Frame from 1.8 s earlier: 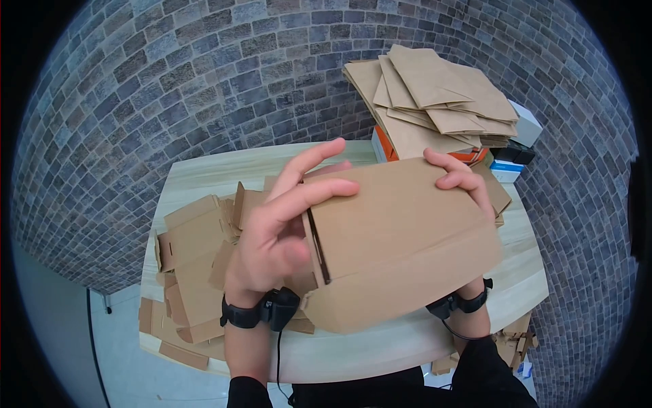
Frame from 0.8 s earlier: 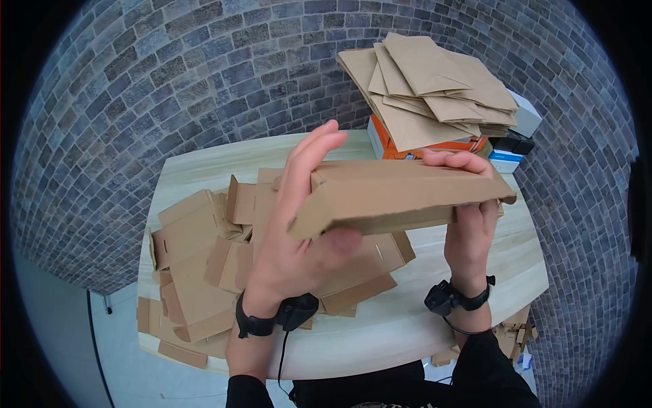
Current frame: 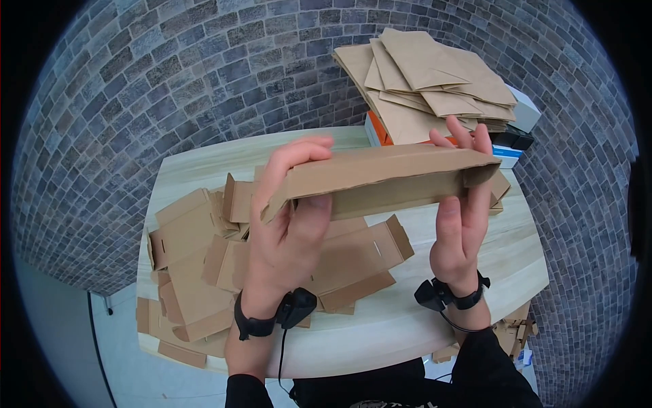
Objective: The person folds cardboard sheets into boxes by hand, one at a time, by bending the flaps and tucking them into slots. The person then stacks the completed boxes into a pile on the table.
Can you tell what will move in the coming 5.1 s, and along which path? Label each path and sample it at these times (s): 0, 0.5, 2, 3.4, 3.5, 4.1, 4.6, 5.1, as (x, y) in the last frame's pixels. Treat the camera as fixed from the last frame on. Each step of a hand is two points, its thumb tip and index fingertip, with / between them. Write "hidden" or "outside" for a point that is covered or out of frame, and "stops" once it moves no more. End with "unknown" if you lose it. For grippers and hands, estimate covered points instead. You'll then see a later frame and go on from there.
small brown cardboard box: (382, 181) (371, 184) (368, 182) (377, 187) stops
left hand: (328, 181)/(324, 148) (341, 236)/(266, 114) (282, 201)/(260, 110) (270, 185)/(277, 119) (271, 183)/(279, 121) (285, 177)/(301, 131) (288, 178)/(300, 129) (326, 200)/(302, 126)
right hand: (448, 194)/(479, 126) (420, 210)/(479, 126) (409, 217)/(458, 135) (417, 221)/(468, 137) (418, 221)/(467, 138) (420, 217)/(466, 139) (421, 220)/(463, 148) (426, 217)/(454, 156)

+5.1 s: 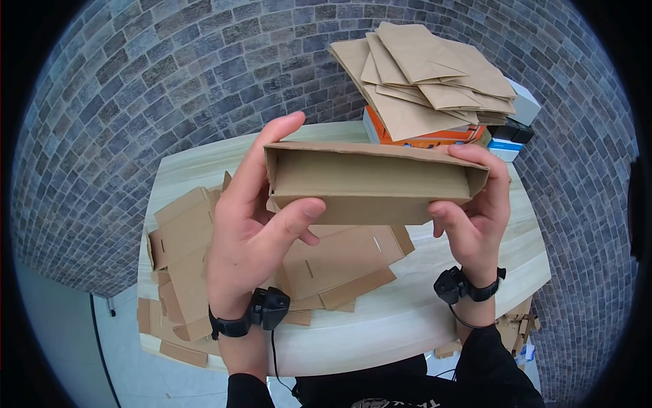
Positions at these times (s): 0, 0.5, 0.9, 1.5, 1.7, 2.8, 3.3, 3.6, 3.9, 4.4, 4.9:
small brown cardboard box: (374, 184) (377, 186) (377, 182) (385, 182) (392, 186) (498, 160) stops
brown cardboard box blank with flaps: (334, 253) (334, 253) (334, 253) (334, 253) (334, 253) (334, 253) (274, 247) (270, 241) (291, 226) (310, 213) (245, 159)
left hand: (318, 195)/(294, 121) (326, 196)/(319, 143) (324, 191)/(323, 148) (325, 187)/(324, 146) (324, 189)/(327, 149) (331, 261)/(346, 225) (267, 210)/(269, 189) (271, 201)/(261, 212) (291, 205)/(279, 219) (291, 194)/(283, 201) (164, 174)/(167, 178)
right hand: (425, 211)/(452, 149) (444, 200)/(445, 148) (437, 192)/(438, 145) (441, 196)/(451, 122) (423, 220)/(423, 163) (504, 201)/(507, 173) (401, 231)/(405, 223) (380, 214)/(392, 211) (366, 184)/(374, 183) (364, 174)/(365, 180) (366, 207)/(366, 194)

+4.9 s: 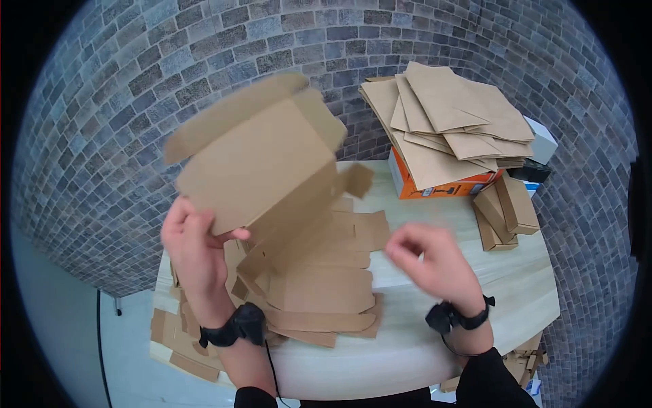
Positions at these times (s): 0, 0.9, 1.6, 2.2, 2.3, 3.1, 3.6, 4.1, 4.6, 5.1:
brown cardboard box blank with flaps: (280, 199) (316, 198) (316, 229) (370, 197) (369, 204) (379, 250) (372, 248) (388, 239) (384, 242) (369, 227)
left hand: (206, 210)/(209, 215) (224, 266)/(222, 212) (214, 204)/(209, 223) (284, 254)/(302, 178) (326, 250)/(313, 179) (340, 232)/(327, 165) (343, 227)/(325, 166) (283, 196)/(300, 162) (319, 202)/(306, 160) (301, 200)/(284, 154)
right hand: (390, 255)/(390, 242) (493, 265)/(474, 258) (457, 264)/(396, 213) (431, 242)/(415, 175) (434, 241)/(422, 170) (445, 223)/(424, 181) (411, 208)/(431, 157) (429, 208)/(437, 174) (434, 242)/(429, 174) (458, 208)/(456, 155)

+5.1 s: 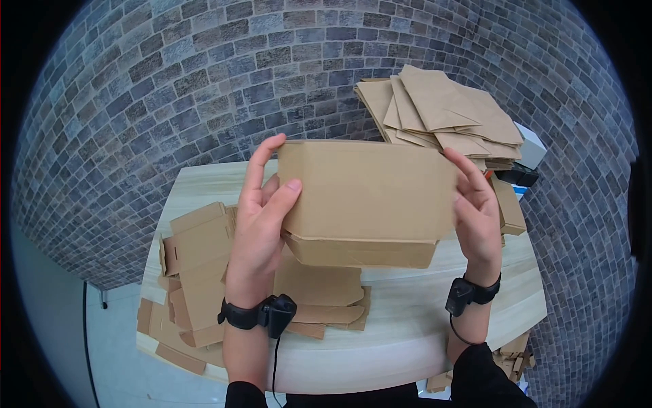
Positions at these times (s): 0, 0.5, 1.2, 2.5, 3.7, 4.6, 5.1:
left hand: (299, 183)/(284, 140) (312, 197)/(289, 138) (319, 187)/(303, 141) (309, 183)/(289, 160) (337, 214)/(332, 184) (333, 205)/(321, 171) (307, 189)/(298, 159)
right hand: (448, 197)/(447, 149) (433, 186)/(427, 162) (435, 188)/(427, 173) (425, 192)/(404, 192) (415, 226)/(411, 202) (406, 235)/(404, 213) (411, 230)/(412, 190)

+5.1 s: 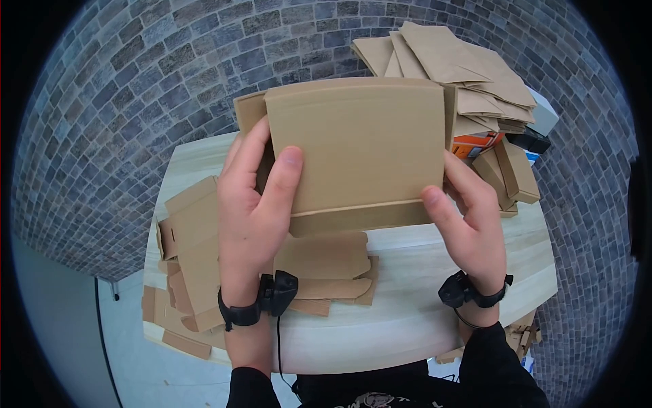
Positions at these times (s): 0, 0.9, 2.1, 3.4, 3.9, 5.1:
brown cardboard box blank with flaps: (357, 155) (379, 143) (397, 144) (397, 144) (395, 144) (402, 149)
left hand: (292, 149)/(282, 116) (344, 173)/(286, 101) (371, 216)/(286, 93) (363, 217)/(333, 103) (364, 213)/(335, 102) (367, 217)/(346, 113)
right hand: (422, 195)/(422, 146) (461, 162)/(468, 123) (426, 232)/(487, 111) (437, 212)/(485, 115) stops

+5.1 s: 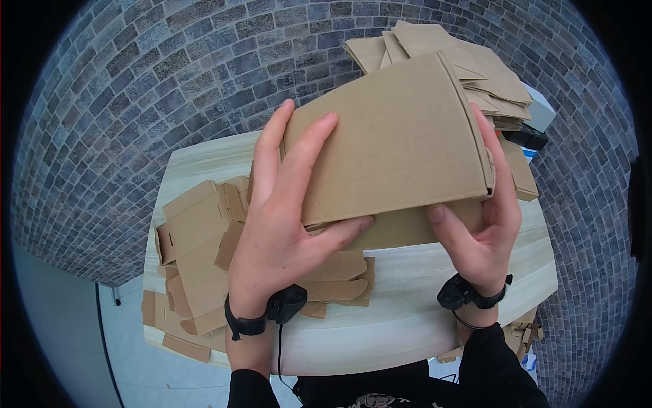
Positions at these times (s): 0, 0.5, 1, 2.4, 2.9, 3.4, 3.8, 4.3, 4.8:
brown cardboard box blank with flaps: (389, 151) (391, 153) (391, 155) (394, 159) (397, 160) (395, 160) (393, 161) (394, 166) (396, 167)
left hand: (358, 219)/(332, 116) (360, 221)/(341, 122) (362, 219)/(344, 125) unknown

